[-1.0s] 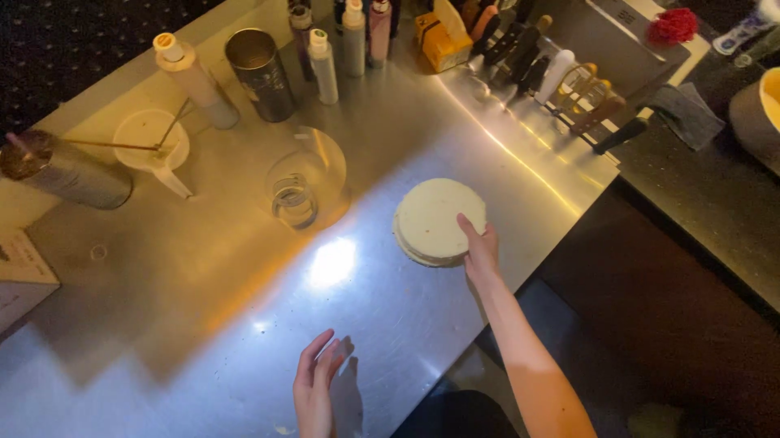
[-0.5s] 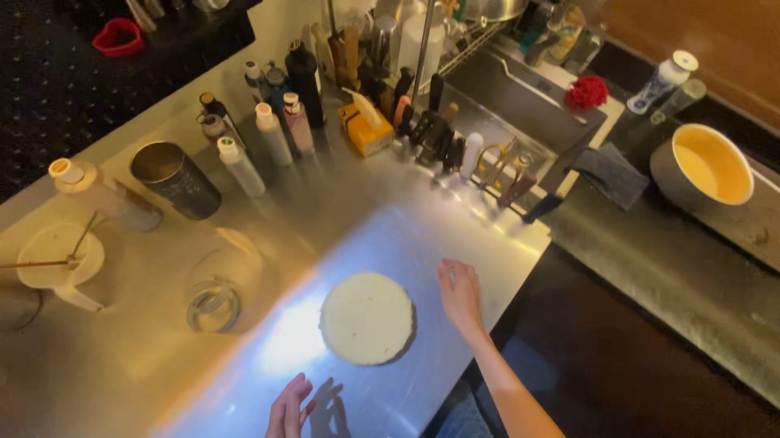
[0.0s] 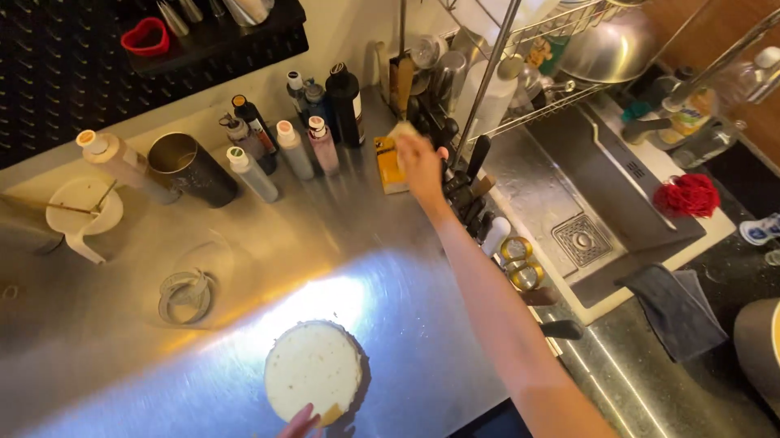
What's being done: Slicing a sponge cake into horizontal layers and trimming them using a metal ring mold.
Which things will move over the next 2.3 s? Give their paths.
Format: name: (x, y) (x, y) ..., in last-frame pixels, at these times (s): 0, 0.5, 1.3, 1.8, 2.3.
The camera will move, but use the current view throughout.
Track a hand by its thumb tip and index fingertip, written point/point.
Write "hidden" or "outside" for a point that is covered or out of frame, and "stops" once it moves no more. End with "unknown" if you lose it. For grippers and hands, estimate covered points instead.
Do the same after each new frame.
paper tissue: (403, 134) (439, 276) (409, 405) outside outside
left hand: (313, 411)/(324, 394) (275, 430)/(281, 410) outside outside (252, 377)/(248, 366)
right hand: (402, 155)/(405, 155) (426, 299)/(438, 268) outside/(402, 401) outside outside/(323, 416)

